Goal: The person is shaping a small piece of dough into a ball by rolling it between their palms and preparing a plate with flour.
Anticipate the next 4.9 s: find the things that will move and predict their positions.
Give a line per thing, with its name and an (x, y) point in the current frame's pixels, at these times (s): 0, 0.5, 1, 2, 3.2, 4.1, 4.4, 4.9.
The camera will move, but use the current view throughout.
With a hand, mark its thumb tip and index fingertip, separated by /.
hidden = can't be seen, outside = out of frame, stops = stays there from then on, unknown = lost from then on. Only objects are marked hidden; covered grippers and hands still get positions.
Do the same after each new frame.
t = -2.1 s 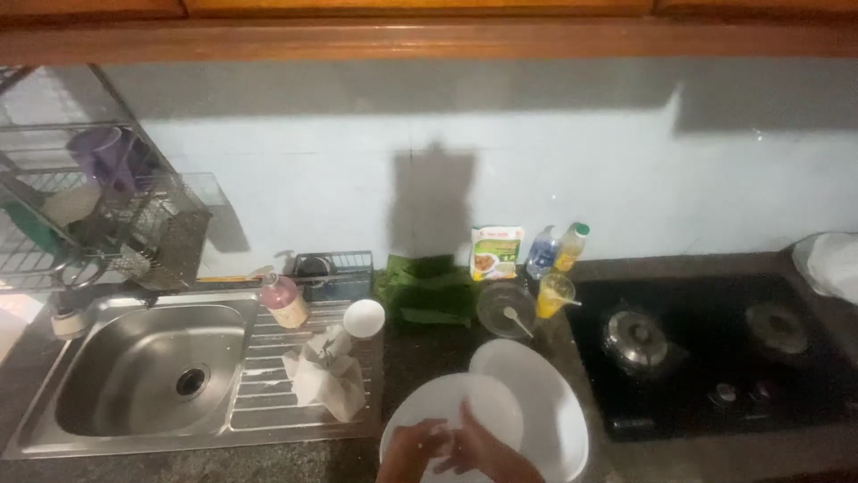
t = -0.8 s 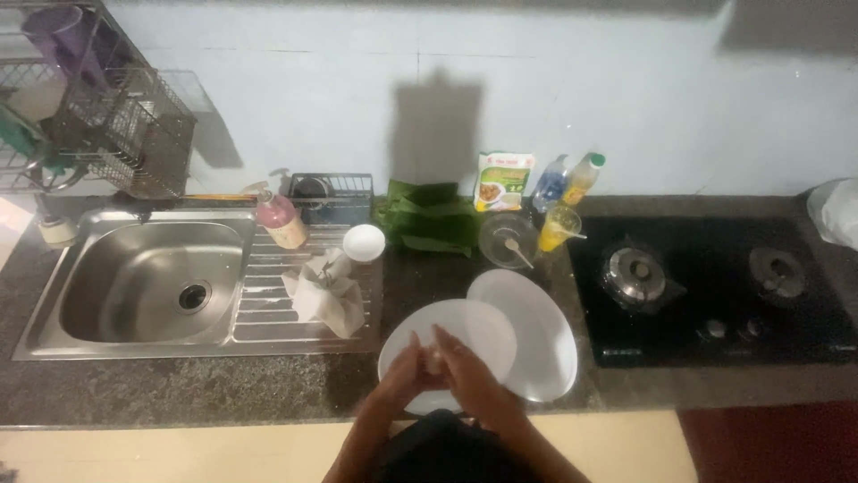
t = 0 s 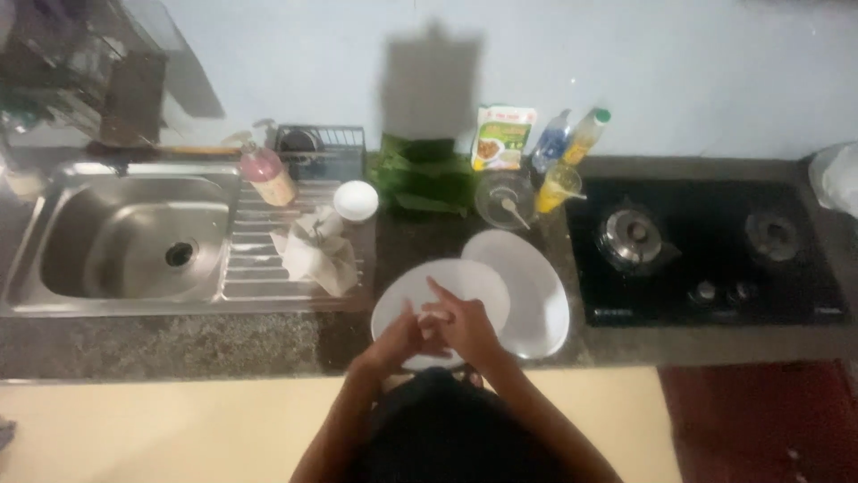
small white dough ball: (432, 319) (425, 313) (405, 310) (425, 314) (423, 311) hidden hidden (430, 314)
left hand: (412, 287)/(451, 325) (428, 294)/(435, 324) (415, 289)/(425, 331) (422, 296)/(436, 295) (396, 288)/(436, 288) (427, 278)/(441, 302) (411, 283)/(425, 279) (429, 291)/(425, 255)
right hand: (434, 314)/(425, 277) (410, 330)/(427, 277) (434, 334)/(473, 265) (420, 335)/(456, 282) (436, 278)/(419, 305) (411, 357)/(423, 294) (414, 306)/(438, 270) (448, 273)/(428, 280)

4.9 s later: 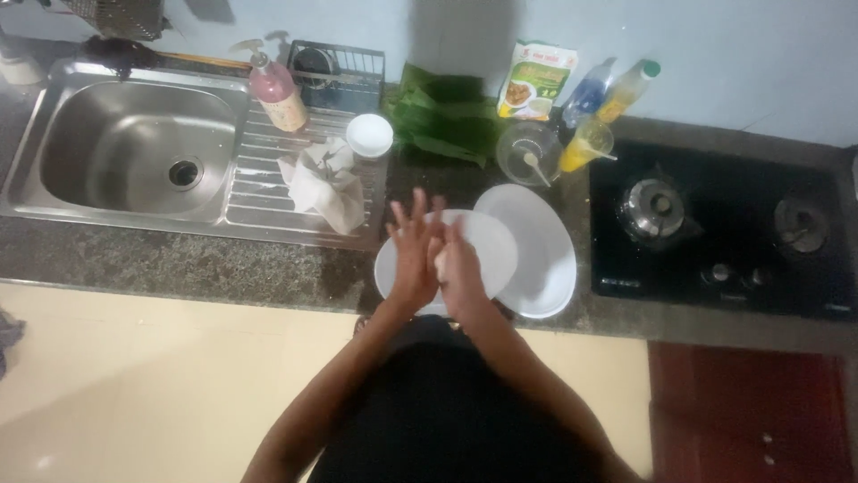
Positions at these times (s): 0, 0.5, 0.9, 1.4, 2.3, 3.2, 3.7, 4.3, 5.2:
small white dough ball: (438, 260) (443, 254) (447, 248) (452, 240) (444, 243) (437, 263) (442, 264) (412, 250) (404, 227)
left hand: (440, 236)/(440, 199) (383, 208)/(415, 182) (415, 212)/(420, 174) (472, 253)/(449, 202) (458, 251)/(454, 203) (457, 291)/(454, 231) (442, 268)/(447, 241) (401, 238)/(429, 240) (396, 221)/(422, 215)
right hand: (462, 220)/(440, 226) (406, 265)/(404, 215) (452, 237)/(440, 212) (487, 163)/(482, 137) (457, 190)/(421, 219) (485, 203)/(415, 246) (473, 234)/(450, 229) (532, 229)/(465, 195) (434, 300)/(438, 212)

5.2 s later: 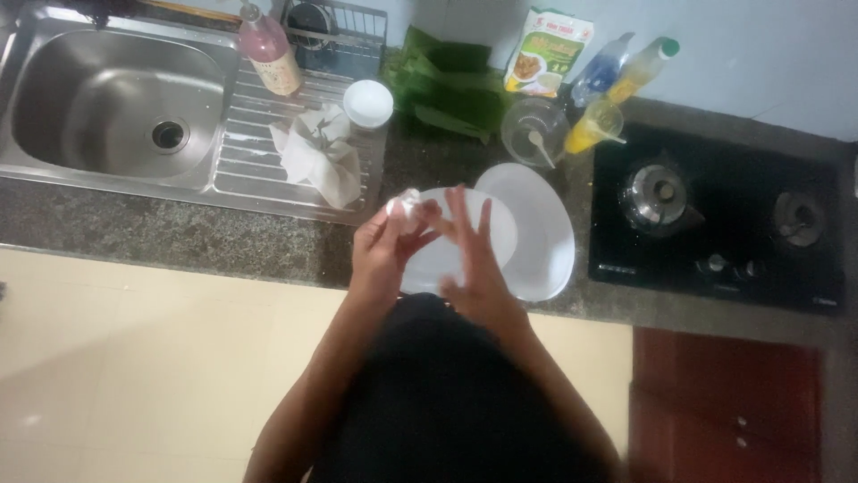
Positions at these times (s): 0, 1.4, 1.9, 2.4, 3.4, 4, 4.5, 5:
small white dough ball: (406, 209) (402, 219) (403, 225) (400, 229) (392, 238) hidden hidden hidden
left hand: (398, 203)/(426, 198) (390, 202)/(409, 203) (408, 227)/(424, 216) (390, 219)/(408, 205) (381, 212)/(409, 233) (375, 209)/(428, 206) (370, 211)/(430, 200) (389, 220)/(417, 179)
right hand: (436, 290)/(445, 196) (394, 275)/(398, 220) (394, 252)/(404, 241) (395, 257)/(396, 204) (396, 281)/(424, 207) (392, 273)/(386, 235) (406, 251)/(417, 182) (414, 223)/(409, 152)

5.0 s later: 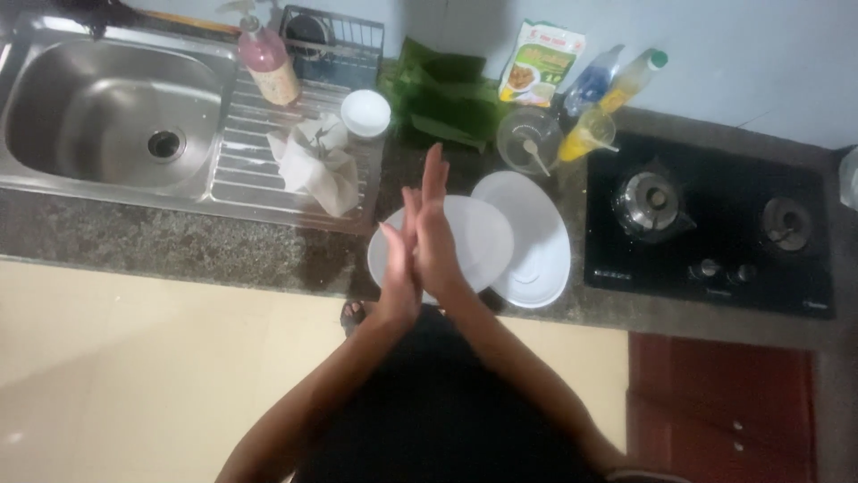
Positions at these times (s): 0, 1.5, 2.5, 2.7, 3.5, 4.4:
small white dough ball: hidden (438, 258) (441, 260) (436, 254) hidden (422, 243)
green and white flour packet: (540, 64) (540, 64) (540, 64) (540, 64) (540, 64) (518, 53)
left hand: (389, 227)/(416, 188) (395, 227)/(431, 205) (431, 255)/(444, 260) (434, 254)/(446, 258) (426, 264)/(422, 253) (423, 283)/(406, 249)
right hand: (415, 230)/(409, 161) (424, 278)/(433, 249) (444, 266)/(449, 253) (439, 262)/(444, 254) (527, 195)/(539, 188) (555, 42)/(547, 36)

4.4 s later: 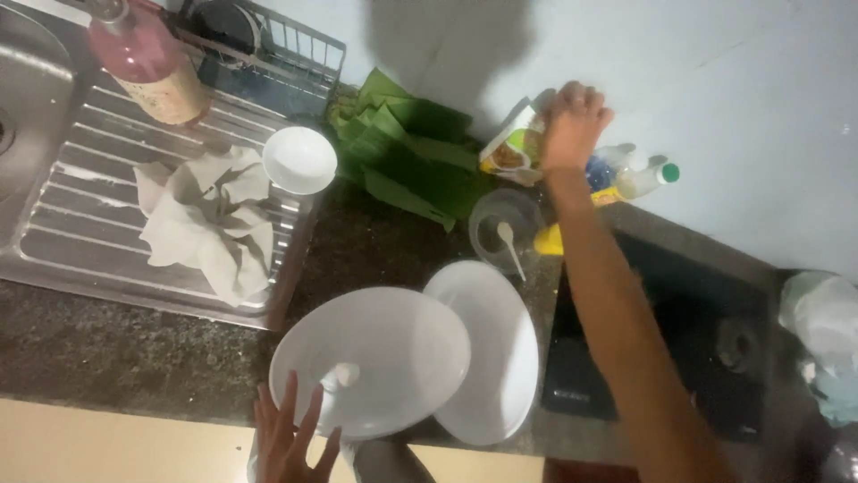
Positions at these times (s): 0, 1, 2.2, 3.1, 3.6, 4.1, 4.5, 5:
green and white flour packet: (520, 142) (344, 405) (293, 419) (304, 416) (279, 422) (268, 407) (421, 315) (532, 155)
left hand: (338, 434)/(318, 390) (324, 427)/(311, 405) (286, 454)/(252, 408) (291, 458)/(259, 412) (268, 460)/(250, 433) (257, 429)/(259, 416) (311, 429)/(286, 377) (312, 429)/(300, 394)
right hand: (561, 127)/(553, 117) (393, 371)/(398, 361) (374, 369)/(375, 369) (379, 369)/(382, 369) (350, 390)/(354, 385) (330, 398)/(340, 395) (488, 294)/(488, 302) (589, 146)/(590, 138)

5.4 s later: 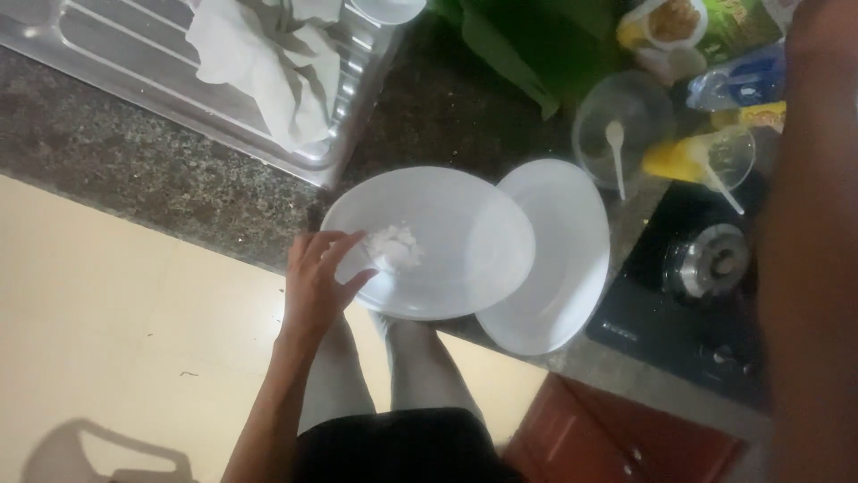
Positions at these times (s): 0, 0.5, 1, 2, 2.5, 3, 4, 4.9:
small white dough ball: (393, 251) (393, 251) (383, 251) (385, 250) (402, 268) (396, 267) (375, 277) (377, 288)
left hand: (368, 267)/(361, 233) (329, 254)/(321, 234) (320, 250)/(317, 234) (320, 252)/(318, 234) (403, 302)/(386, 238) (392, 282)/(397, 262) (376, 261)/(386, 274) (379, 269)/(392, 289)

